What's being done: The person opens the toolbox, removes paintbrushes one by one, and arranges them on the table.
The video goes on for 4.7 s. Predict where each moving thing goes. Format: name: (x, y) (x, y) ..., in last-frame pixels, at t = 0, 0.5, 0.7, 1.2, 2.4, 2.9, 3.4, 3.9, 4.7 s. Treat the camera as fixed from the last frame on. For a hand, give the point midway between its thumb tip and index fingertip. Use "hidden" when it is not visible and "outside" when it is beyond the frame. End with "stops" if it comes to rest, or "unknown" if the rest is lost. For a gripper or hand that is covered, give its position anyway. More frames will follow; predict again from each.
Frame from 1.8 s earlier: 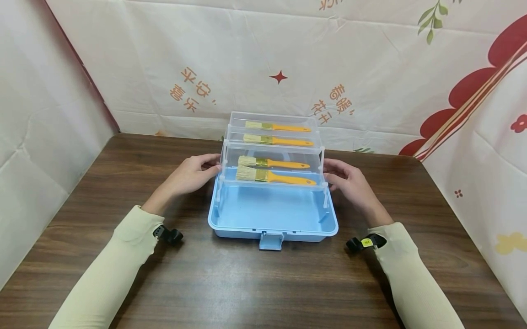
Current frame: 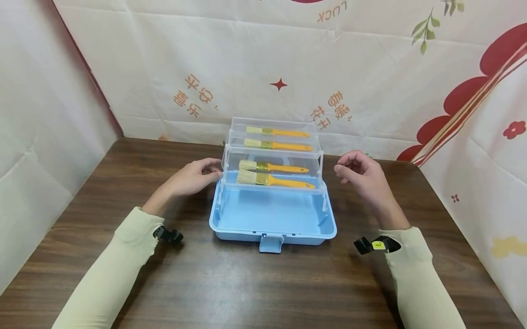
right hand: (346, 165) (335, 152) (322, 151) (296, 165) (296, 181) (297, 181) (294, 183) stops

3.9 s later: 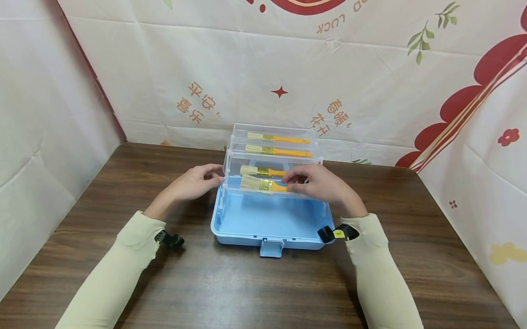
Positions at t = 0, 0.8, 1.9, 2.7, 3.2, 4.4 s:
wide yellow-handled paintbrush: (278, 187) (279, 187) (279, 184) (291, 172) (304, 166) (339, 154)
right hand: (293, 187) (292, 188) (292, 186) (304, 174) (318, 168) (348, 156)

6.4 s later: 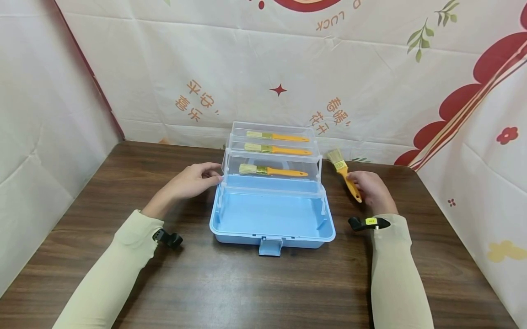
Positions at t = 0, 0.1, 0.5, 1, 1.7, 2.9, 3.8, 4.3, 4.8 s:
right hand: (359, 176) (361, 178) (360, 180) (356, 184) (352, 185) (351, 185) (352, 166) (346, 158) (331, 161)

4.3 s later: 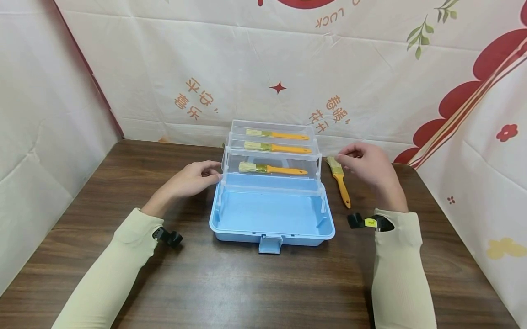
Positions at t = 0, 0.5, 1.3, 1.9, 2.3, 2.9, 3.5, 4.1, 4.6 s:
narrow yellow-handled paintbrush: (273, 169) (273, 169) (273, 169) (273, 169) (273, 169) (272, 171) (268, 175) (263, 184) (263, 185)
right hand: (345, 156) (331, 159) (310, 167) (305, 168) (298, 170) (294, 173) (291, 179) (289, 184) (288, 186)

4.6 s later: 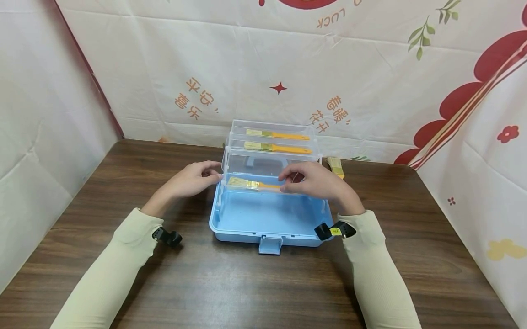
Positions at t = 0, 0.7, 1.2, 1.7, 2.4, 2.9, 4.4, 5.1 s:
narrow yellow-handled paintbrush: (263, 186) (265, 184) (268, 183) (270, 183) (278, 182) (280, 181) (322, 155) (340, 143)
right hand: (289, 187) (290, 183) (290, 184) (291, 183) (296, 183) (299, 182) (339, 160) (356, 147)

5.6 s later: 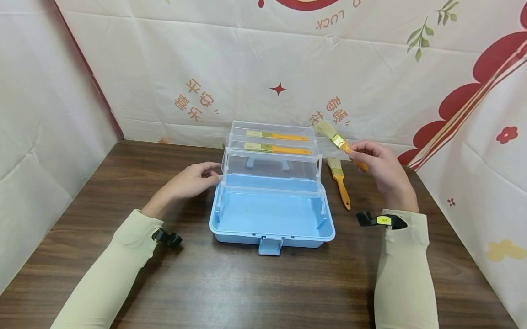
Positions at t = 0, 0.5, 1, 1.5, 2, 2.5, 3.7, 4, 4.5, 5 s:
narrow yellow-handled paintbrush: (345, 147) (349, 151) (354, 160) (355, 168) (354, 172) (354, 175) stops
right hand: (359, 151) (362, 153) (364, 163) (365, 170) (365, 175) (364, 178) stops

